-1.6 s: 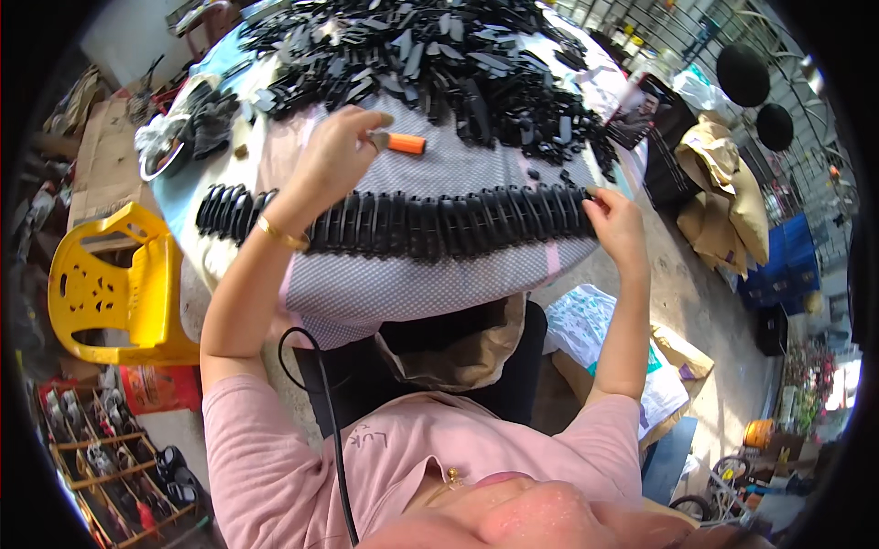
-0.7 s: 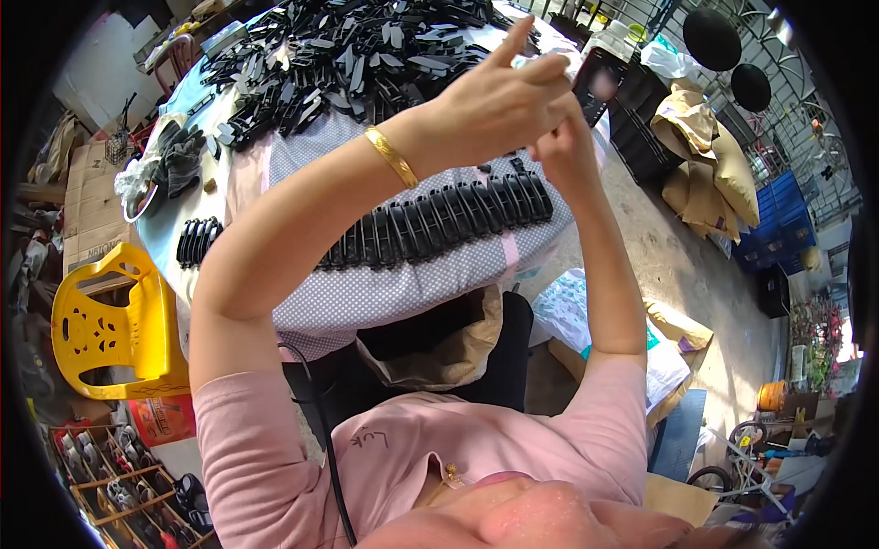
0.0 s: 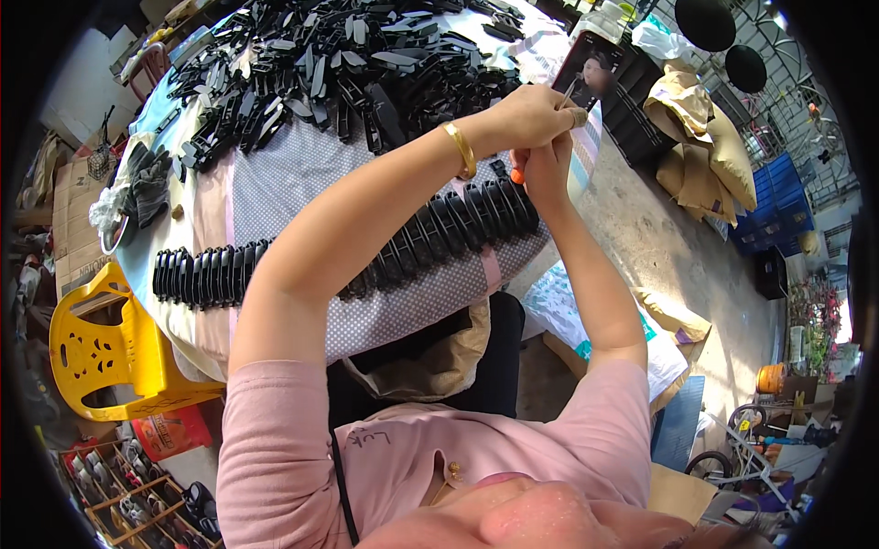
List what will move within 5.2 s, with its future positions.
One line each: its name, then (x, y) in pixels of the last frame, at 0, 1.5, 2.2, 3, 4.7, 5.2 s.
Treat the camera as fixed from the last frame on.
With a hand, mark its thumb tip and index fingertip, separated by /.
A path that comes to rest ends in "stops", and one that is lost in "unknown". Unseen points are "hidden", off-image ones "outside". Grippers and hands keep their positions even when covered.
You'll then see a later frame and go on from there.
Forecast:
orange-handled screwdriver: (537, 137) (514, 147) (481, 135) (461, 148) (403, 155) (392, 164)
left hand: (577, 118)/(568, 121) (534, 111)/(540, 114) (506, 103)/(513, 108) (485, 120)/(491, 120) (413, 118)/(432, 117) (401, 128)/(418, 127)
right hand: (533, 115)/(521, 131) (501, 117)/(489, 134) (466, 117)/(462, 138) (441, 131)/(436, 142) (377, 140)/(377, 160) (368, 148)/(365, 166)

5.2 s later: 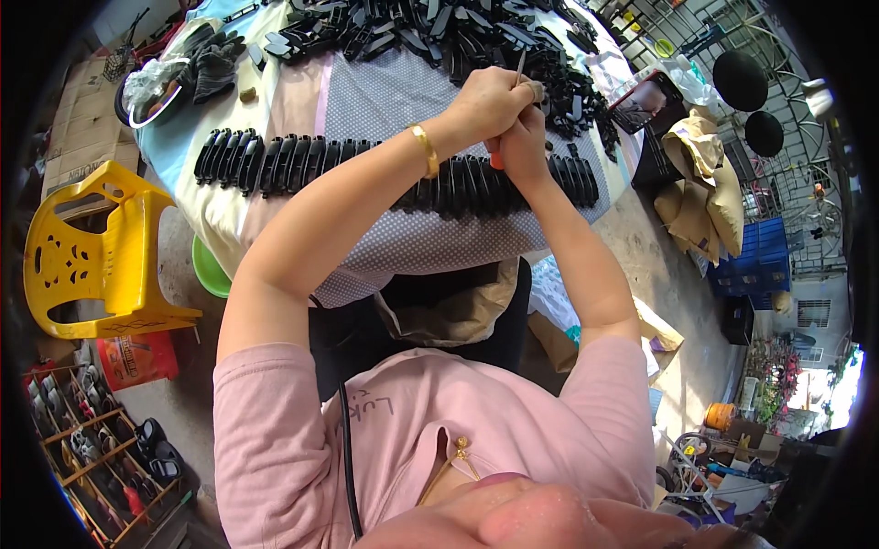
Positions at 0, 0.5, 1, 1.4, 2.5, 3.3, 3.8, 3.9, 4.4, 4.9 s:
orange-handled screwdriver: (508, 115) (486, 109) (470, 108) (468, 112) (433, 100) (393, 94) (374, 88) (377, 89) (360, 86) (352, 85)
left hand: (527, 90)/(532, 94) (513, 83)/(515, 91) (490, 79)/(501, 84) (486, 89)/(494, 93) (450, 71)/(458, 72) (415, 60)/(419, 74) (396, 56)/(400, 71) (392, 59)/(403, 64) (373, 54)/(388, 58) (364, 54)/(377, 57)
right hand: (497, 95)/(485, 109) (478, 92)/(469, 108) (457, 93)/(449, 109) (455, 97)/(445, 112) (415, 84)/(409, 101) (380, 80)/(375, 99) (359, 79)/(355, 100) (358, 80)/(352, 101) (341, 77)/(336, 99) (330, 78)/(326, 102)

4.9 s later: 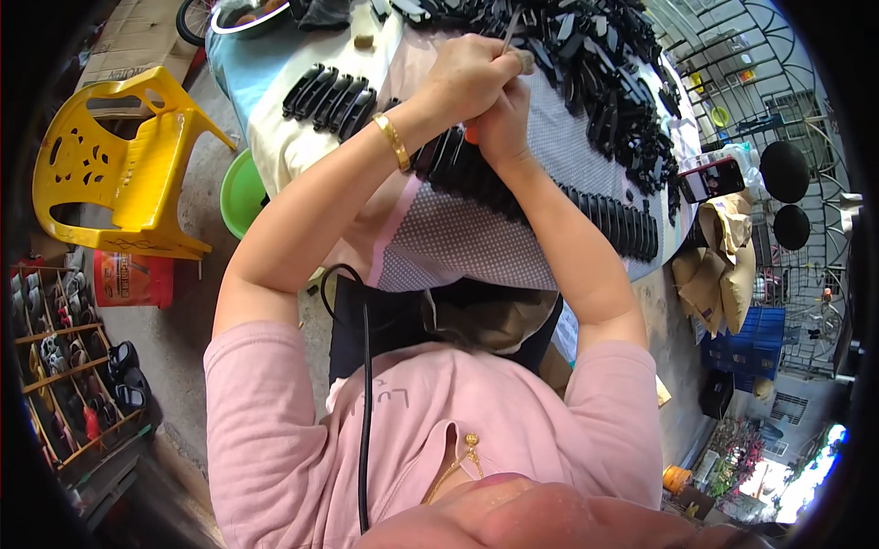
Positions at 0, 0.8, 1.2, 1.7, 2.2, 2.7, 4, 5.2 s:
orange-handled screwdriver: (492, 82) (480, 75) (460, 67) (466, 57) (454, 60) (431, 53) (369, 37) (335, 30)
left hand: (514, 59)/(518, 65) (501, 52)/(508, 60) (471, 48)/(489, 56) (488, 34)/(490, 47) (470, 34)/(480, 47) (452, 28)/(461, 44) (391, 11)/(404, 21) outside/(367, 7)
right hand: (477, 67)/(463, 88) (467, 66)/(456, 89) (446, 60)/(437, 81) (449, 42)/(437, 66) (437, 44)/(427, 71) (416, 41)/(406, 60) (354, 31)/(348, 56) (320, 15)/(318, 38)

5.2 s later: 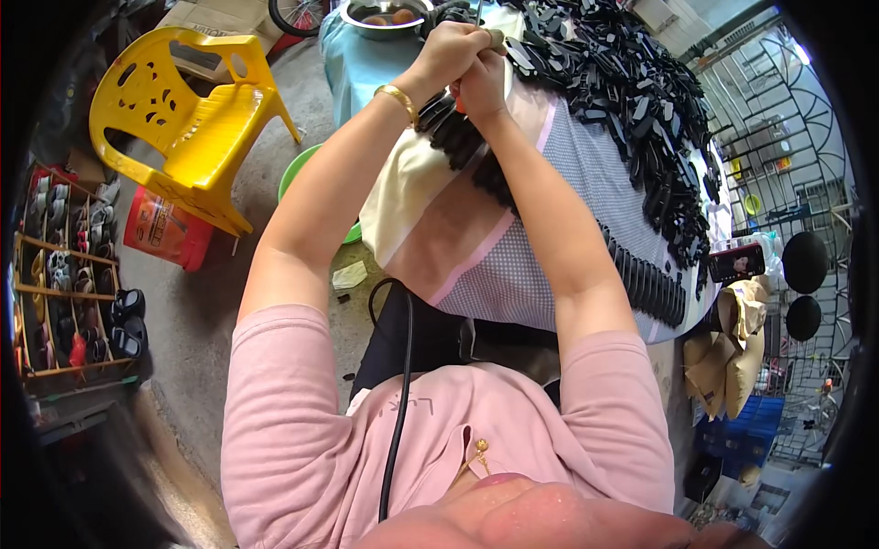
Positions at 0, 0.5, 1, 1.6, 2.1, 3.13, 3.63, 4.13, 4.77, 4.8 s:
orange-handled screwdriver: (470, 62) (472, 53) (451, 48) (454, 57) (536, 50) (595, 156) stops
row of black hair clips: (615, 261) (615, 261) (615, 261) (615, 261) (615, 261) (615, 261) (685, 311) (681, 315) (675, 344) (672, 347)
black hair clip: hidden hidden hidden (415, 100) (390, 93) (621, 290) (611, 286) (618, 282) (631, 255) (631, 255)
left hand: (491, 38)/(498, 50) (492, 32)/(497, 44) (468, 23)/(477, 36) (476, 29)/(483, 46) (361, 80)/(360, 66) (626, 263)/(632, 262) (640, 245)/(633, 272) (623, 284)/(638, 264) (596, 332)/(633, 299) (592, 336)/(631, 303)
right hand: (462, 44)/(453, 64) (459, 39)/(452, 56) (439, 30)/(428, 48) (445, 39)/(443, 57) (528, 64)/(537, 68) (610, 312)/(634, 285) (653, 292)/(671, 288) (643, 296)/(665, 293) (615, 329)/(649, 320) (609, 335)/(647, 324)

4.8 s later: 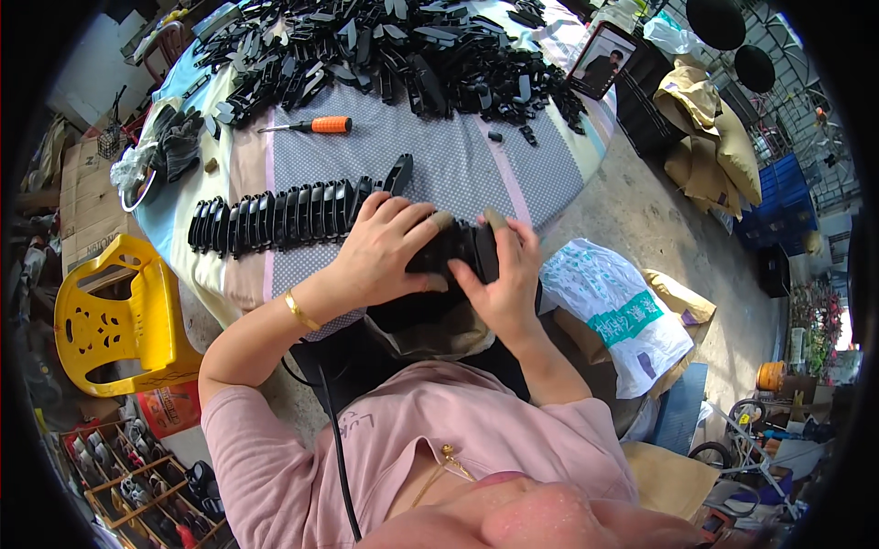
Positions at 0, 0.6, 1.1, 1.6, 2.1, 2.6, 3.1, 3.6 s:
row of black hair clips: (456, 250) (451, 288) hidden hidden hidden hidden hidden hidden
row of black hair clips: (284, 217) (284, 217) (284, 217) (306, 210) (358, 219) (395, 250) (434, 289) (453, 288)
left hand: (434, 279)/(444, 215) (443, 324)/(460, 311) (347, 268)/(355, 240) (242, 202)/(225, 184) (315, 201)/(305, 178) (352, 224)/(353, 191) (422, 309)/(430, 257) (436, 333)/(448, 300)
right hand: (458, 261)/(492, 216) (461, 310)/(472, 272) (486, 281)/(493, 269) (344, 262)/(342, 181) (390, 256)/(395, 207) (429, 294)/(445, 258) (455, 314)/(470, 281) (465, 311)/(462, 277)

